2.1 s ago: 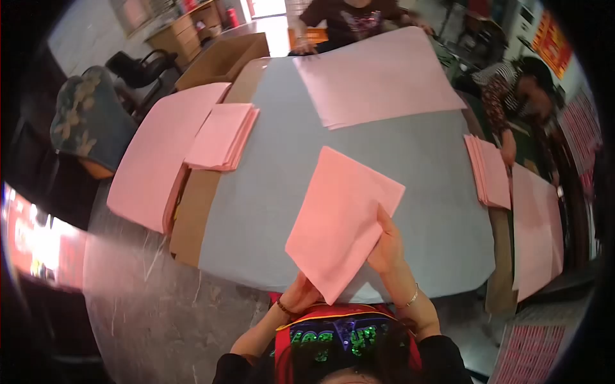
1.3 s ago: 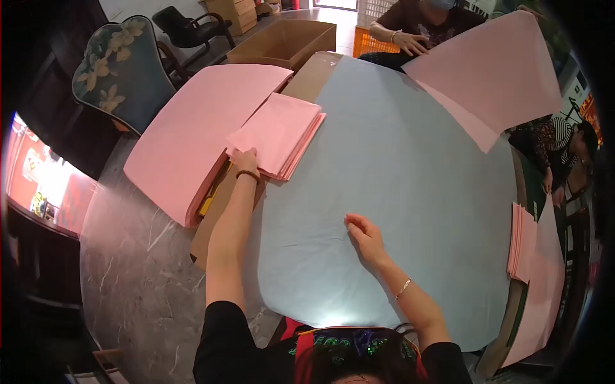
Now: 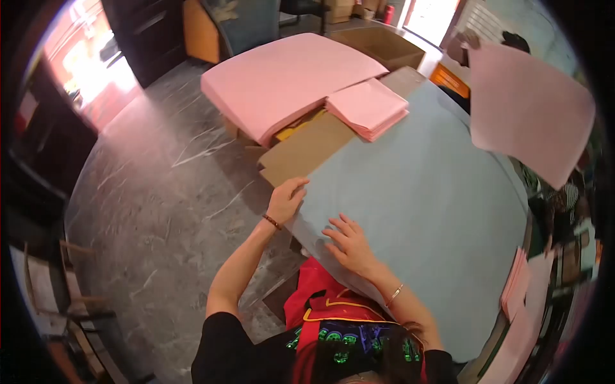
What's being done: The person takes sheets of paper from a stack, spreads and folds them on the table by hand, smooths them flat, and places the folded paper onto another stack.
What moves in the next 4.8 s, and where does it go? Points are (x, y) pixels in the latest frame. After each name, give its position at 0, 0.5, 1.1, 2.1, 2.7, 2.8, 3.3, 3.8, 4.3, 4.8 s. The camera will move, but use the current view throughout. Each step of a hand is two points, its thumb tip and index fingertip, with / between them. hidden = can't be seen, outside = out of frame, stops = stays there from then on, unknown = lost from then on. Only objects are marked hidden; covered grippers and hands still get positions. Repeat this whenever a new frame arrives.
large pink paper sheet: (286, 79) (286, 79) (286, 79) (286, 79) (286, 79) (287, 85) (294, 81) (289, 77) (291, 72) (387, 163)
left hand: (302, 190)/(304, 179) (261, 123)/(260, 120) (263, 120)/(262, 118) (260, 112)/(260, 114) (267, 111)/(266, 109) (274, 120)/(273, 102) (268, 102)/(266, 102) (271, 89)/(272, 89) (254, 112)/(258, 107) (363, 243)/(375, 238)
right hand: (328, 246)/(325, 231) (291, 176)/(287, 162) (285, 127)/(283, 120) (280, 116)/(278, 104) (280, 115)/(279, 100) (279, 112)/(279, 103) (281, 102)/(287, 90) (322, 74)/(336, 71) (343, 68)/(350, 57) (469, 196)/(478, 180)

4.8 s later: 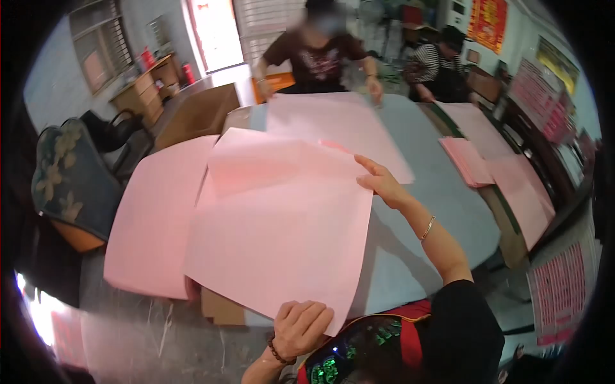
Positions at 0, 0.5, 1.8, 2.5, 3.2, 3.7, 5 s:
large pink paper sheet: (281, 221) (390, 233) (416, 260) (438, 257) (438, 249) (412, 221) (397, 207)
left hand: (322, 317)/(325, 309) (427, 326)/(438, 319) (289, 334)/(283, 313) (373, 320)/(382, 310) (358, 307)/(358, 303) (349, 242)/(346, 243) (335, 220)/(316, 202)
right hand: (362, 182)/(356, 158) (444, 223)/(440, 209) (489, 292)/(489, 288) (520, 281)/(518, 279) (515, 247)/(513, 243) (461, 188)/(456, 185) (445, 176)/(443, 178)

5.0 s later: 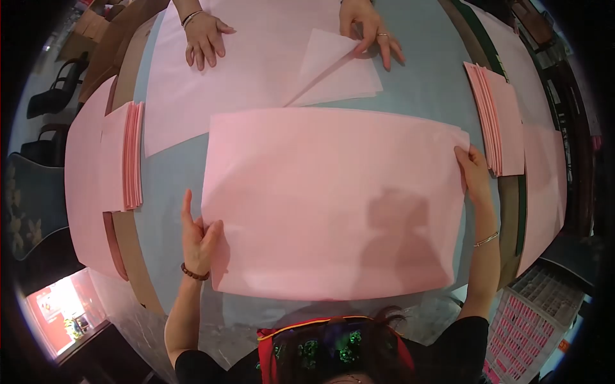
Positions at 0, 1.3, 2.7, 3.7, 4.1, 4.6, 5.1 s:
large pink paper sheet: (334, 202) (336, 223) (343, 228) (336, 204) (329, 213) stops
left hand: (216, 224)/(190, 192) (221, 274)/(190, 248) (224, 275)/(195, 247) (223, 281)/(206, 266) (346, 327)/(359, 308) (343, 319)/(351, 294) (341, 306)/(346, 285)
right hand: (457, 147)/(452, 145) (457, 167)/(455, 167) (446, 297)/(448, 292) stops

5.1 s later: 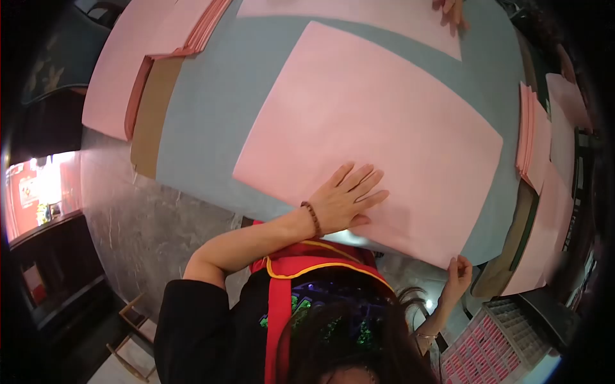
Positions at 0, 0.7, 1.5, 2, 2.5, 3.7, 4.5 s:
large pink paper sheet: (370, 142) (386, 156) (388, 148) (373, 146) stops
large pale pink paper sheets: (360, 12) (360, 12) (360, 12) (360, 12) (360, 12) outside outside
left hand: (366, 222)/(386, 193) (368, 216)/(388, 190) (366, 213)/(383, 185) (378, 230)/(397, 207) (355, 85)/(359, 61) (270, 26)/(279, 9) (283, 12)/(284, 10)
right hand: (454, 261)/(458, 257) (360, 220)/(386, 196) (373, 225)/(393, 200) (364, 226)/(390, 198) (362, 230)/(389, 197) (423, 55)/(420, 40) (431, 46)/(427, 36)

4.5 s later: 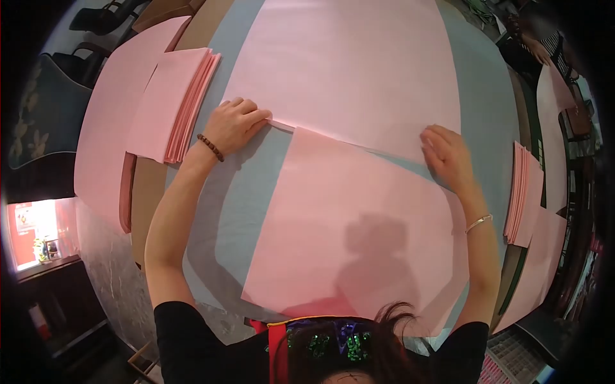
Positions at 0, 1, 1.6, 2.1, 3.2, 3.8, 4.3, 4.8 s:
large pale pink paper sheets: (351, 65) (396, 78) (387, 73) (390, 76) (376, 80) (343, 61) (352, 57) (373, 47)
left hand: (264, 121)/(265, 117) (264, 123)/(263, 120) (263, 122)/(263, 120) (264, 128)/(267, 123) (264, 133)/(265, 124) (229, 124)/(234, 108) (263, 135)/(273, 111) (301, 106)/(308, 88)
right hand: (427, 148)/(424, 137) (464, 143)/(466, 140) (453, 141)/(459, 128) (454, 152)/(456, 144) (455, 162)/(455, 155) (461, 153)/(461, 147) (484, 139)/(484, 133) (510, 140)/(509, 133)

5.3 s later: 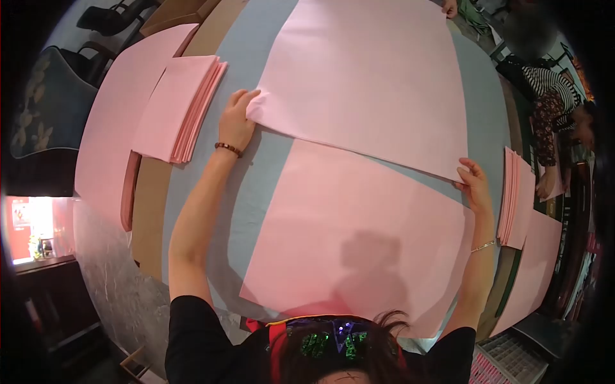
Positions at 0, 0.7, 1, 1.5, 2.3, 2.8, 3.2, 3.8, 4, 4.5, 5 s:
large pale pink paper sheets: (367, 75) (360, 76) (361, 78) (367, 79) (372, 83) (393, 82) (395, 66) (391, 70) (392, 71) (404, 74) (407, 48)
left hand: (248, 112)/(256, 91) (258, 107)/(249, 91) (257, 109)/(249, 91) (249, 109)/(247, 95) (283, 135)/(288, 125) (371, 164)/(381, 156) (371, 166)/(380, 156) (368, 159)/(372, 154) (372, 162)/(374, 158) (371, 162)/(382, 150) (376, 120)/(382, 113)
right hand: (459, 169)/(460, 161) (460, 167)/(459, 163) (459, 166)/(459, 165) (454, 169)/(455, 168) (456, 169)/(456, 168) (459, 175)/(459, 172) (419, 178)/(420, 153) (444, 186)/(447, 168) (444, 187)/(447, 169) (470, 187)/(474, 172) (464, 180)/(469, 167)

